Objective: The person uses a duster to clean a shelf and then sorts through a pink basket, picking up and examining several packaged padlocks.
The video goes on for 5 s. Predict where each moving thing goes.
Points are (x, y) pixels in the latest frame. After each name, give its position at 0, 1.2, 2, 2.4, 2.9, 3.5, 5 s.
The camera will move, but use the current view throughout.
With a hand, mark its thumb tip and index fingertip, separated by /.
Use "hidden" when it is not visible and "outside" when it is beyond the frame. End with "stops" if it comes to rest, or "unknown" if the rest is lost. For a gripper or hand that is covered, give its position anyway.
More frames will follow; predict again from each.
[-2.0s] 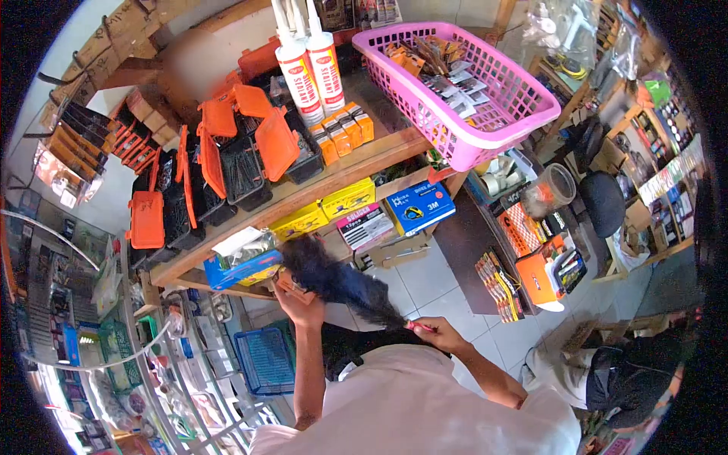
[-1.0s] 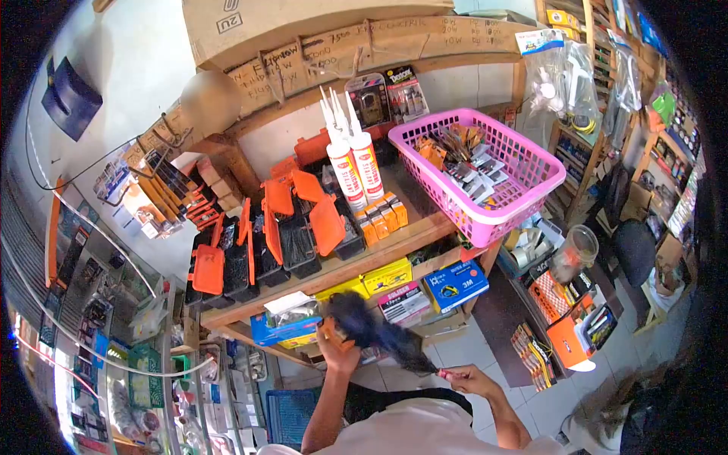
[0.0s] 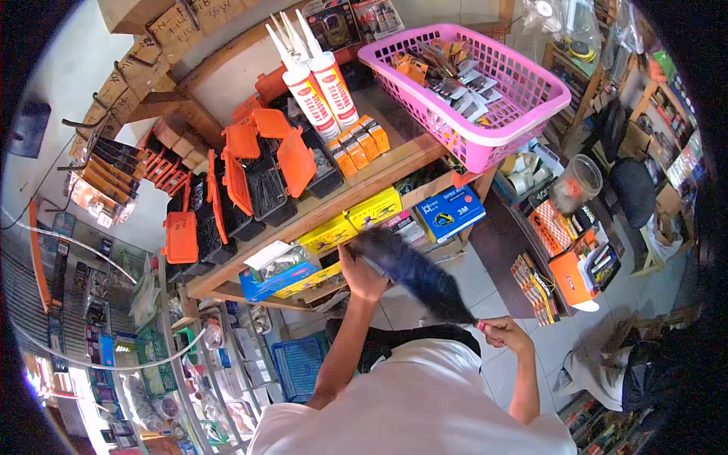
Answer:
black feather duster with pink handle: (419, 276) (407, 292) (410, 279) (416, 275) (437, 199) (407, 136) (409, 140)
padlock in orange card package: (364, 257) hidden (364, 278) (366, 275) (367, 273) (337, 291) (110, 177)
left hand: (341, 244)/(369, 225) (342, 264)/(360, 246) (339, 264)/(362, 245) (339, 267)/(366, 249) (331, 273)/(360, 252) (312, 286)/(334, 272) (123, 217)/(100, 197)
right hand: (486, 326)/(477, 323) (481, 329)/(472, 329) (480, 330)/(472, 333) (480, 323)/(478, 334) (501, 287)/(485, 297) (461, 169)/(437, 165) (101, 184)/(109, 188)

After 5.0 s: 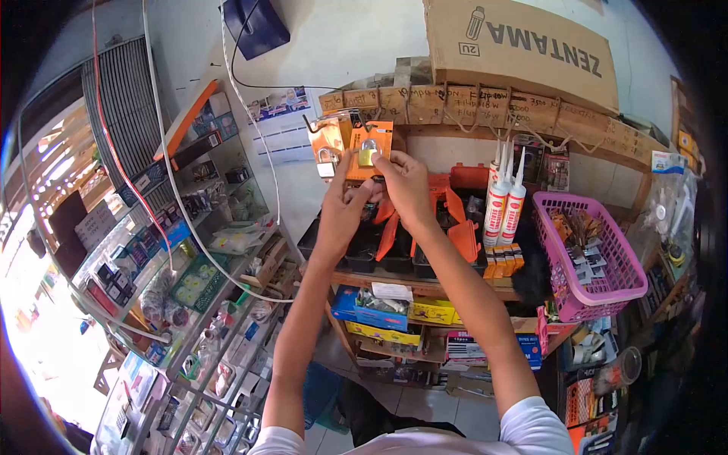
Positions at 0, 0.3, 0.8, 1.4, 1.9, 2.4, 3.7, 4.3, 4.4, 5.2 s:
black feather duster with pink handle: (531, 279) (531, 279) (531, 279) (531, 279) (531, 279) (531, 279) (495, 351) (426, 378) (425, 374) (430, 353)
padlock in orange card package: (369, 151) (382, 130) stops
padlock in orange card package: hidden hidden hidden hidden (601, 204) (471, 350) (430, 352) hidden hidden hidden
left hand: (373, 186)/(355, 156) (402, 181)/(379, 159) (402, 288)/(413, 268) (305, 362)/(315, 366) (340, 366)/(351, 361) (457, 344)/(480, 338) (415, 335)/(443, 337) (416, 337)/(443, 335) (411, 337)/(439, 330) (408, 329)/(429, 326)
right hand: (379, 154)/(372, 159) (387, 133)/(392, 138) (487, 238)/(514, 241) (592, 212)/(595, 223) (610, 202)/(612, 207) (488, 355)/(489, 357) (481, 409)/(478, 412) (456, 417)/(455, 426) (457, 413)/(455, 425) (451, 398)/(446, 419)

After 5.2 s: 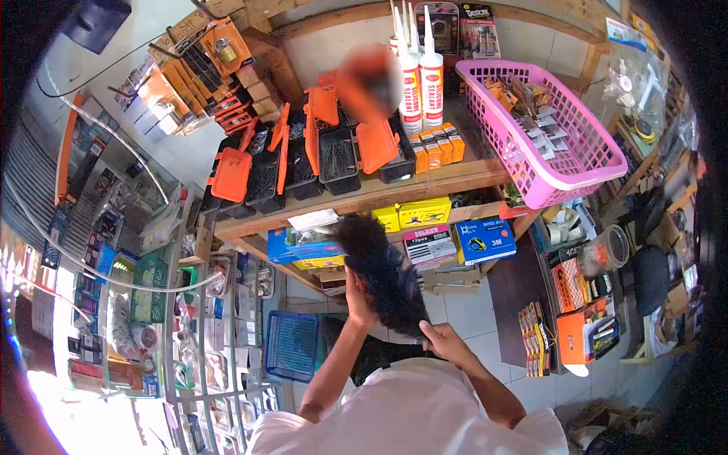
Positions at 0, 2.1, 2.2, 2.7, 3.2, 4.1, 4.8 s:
black feather duster with pink handle: (384, 276) (378, 282) (379, 278) (381, 267) (375, 274) (376, 294) (383, 266)
left hand: (344, 263)/(368, 249) (331, 244)/(357, 224) (322, 251)/(357, 226) (351, 257)/(373, 239) (336, 250)/(367, 230) (314, 249)/(346, 224) (330, 254)/(359, 233)
right hand: (424, 324)/(428, 347) (433, 329)/(437, 348) (429, 331)/(436, 349) (428, 323)/(432, 346) (427, 322)/(431, 343) (439, 327)/(445, 345) (435, 317)/(440, 337)

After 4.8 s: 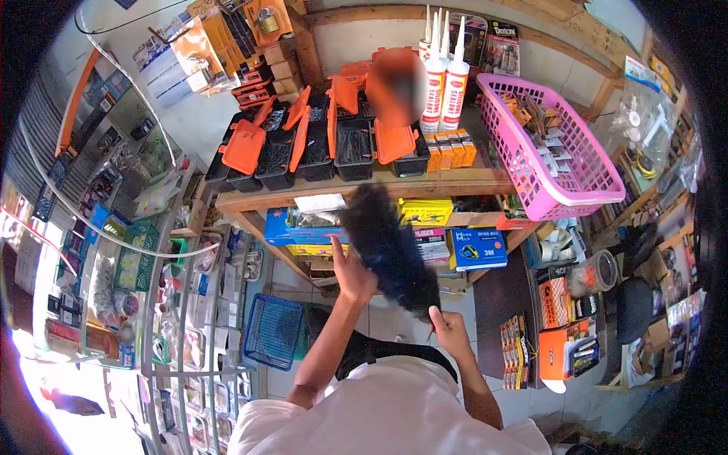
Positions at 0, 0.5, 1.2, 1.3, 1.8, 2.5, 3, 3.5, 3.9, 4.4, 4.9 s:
black feather duster with pink handle: (390, 253) (387, 250) (378, 259) (365, 273) (502, 185) (488, 157) stops
padlock in orange card package: hidden hidden hidden hidden (335, 254) (321, 270) (318, 255) (236, 76) (230, 33) (263, 26) (265, 20)
left hand: (336, 237)/(366, 220) (339, 239)/(375, 224) (335, 242)/(366, 227) (325, 245)/(348, 229) (312, 245)/(341, 237) (308, 261)/(317, 263) (307, 259)/(311, 250) (198, 76)/(202, 66) (183, 30)/(179, 18) (254, 83)/(229, 51) (299, 172)/(293, 120)
right hand: (429, 312)/(431, 334) (421, 308)/(424, 331) (415, 313)/(418, 337) (412, 322)/(416, 347) (509, 239)/(504, 249) (513, 191)/(493, 188) (442, 261)/(426, 264) (227, 77)/(236, 94) (213, 14)/(211, 37) (255, 24)/(268, 39) (325, 88)/(346, 84)

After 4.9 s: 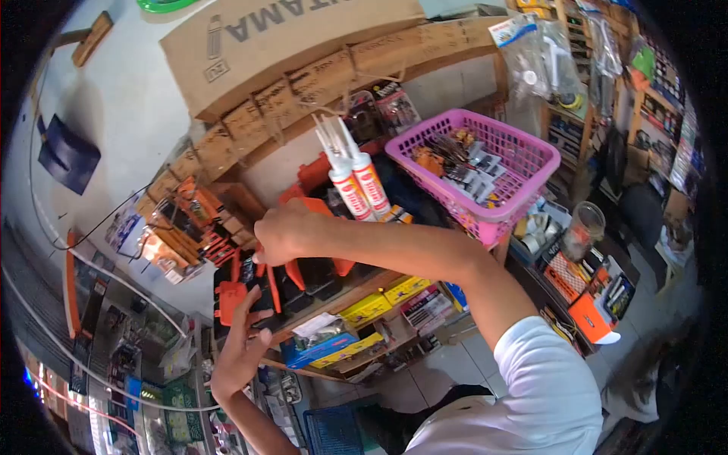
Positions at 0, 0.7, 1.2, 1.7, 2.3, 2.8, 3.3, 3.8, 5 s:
black feather duster with pink handle: (423, 210) (423, 210) (423, 210) (423, 210) (423, 210) (423, 210) (429, 224) (384, 360) (385, 346)
padlock in orange card package: hidden hidden hidden (474, 136) (469, 277) (416, 351) (377, 354) hidden (323, 356)
left hand: (273, 331)/(253, 291) (252, 442)/(252, 430) outside/(267, 448) (279, 406)/(290, 393) (420, 341)/(435, 317) (398, 344)/(409, 332) (349, 353)/(370, 334) (317, 355)/(329, 338) (303, 353)/(314, 334)
right hand: (264, 255)/(278, 240) (458, 129)/(470, 125) (466, 122)/(469, 122) (485, 114)/(487, 114) (499, 264)/(489, 259) (483, 269)/(491, 252) (466, 267)/(453, 272) (457, 383)/(452, 377) (454, 376)/(449, 369)

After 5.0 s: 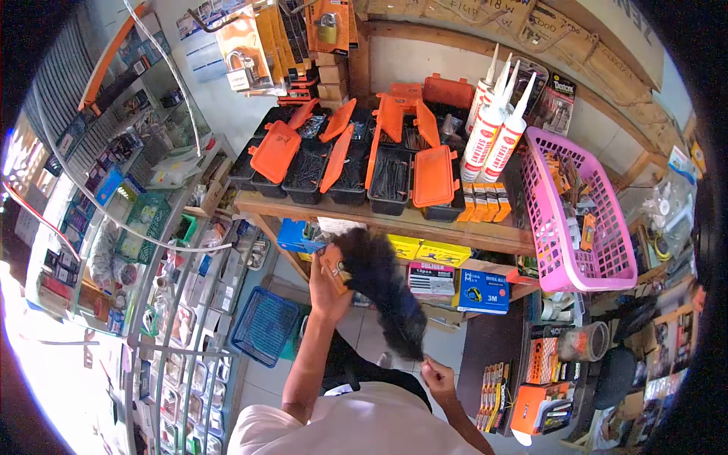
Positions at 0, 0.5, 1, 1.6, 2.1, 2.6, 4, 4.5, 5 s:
black feather duster with pink handle: (387, 293) (377, 307) (361, 303) (359, 286) (342, 280) (349, 268) (327, 316) (357, 328) (513, 239)
padlock in orange card package: (336, 268) (333, 248) (314, 268) hidden hidden hidden (310, 265) (347, 271) (322, 282)
left hand: (318, 252)/(342, 240) (315, 252)/(339, 240) (308, 261)/(333, 249) (297, 251)/(321, 236) (276, 245)/(290, 226) (264, 247)/(281, 230) (272, 266)/(305, 246) (316, 262)/(346, 249) (301, 266)/(320, 263)
right hand: (422, 368)/(420, 358) (420, 376)/(419, 365) (409, 372)/(403, 369) (409, 352)/(403, 347) (403, 340)/(397, 336) (404, 330)/(398, 330) (404, 359)/(397, 355) (430, 384)/(427, 370) (513, 318)/(515, 301)

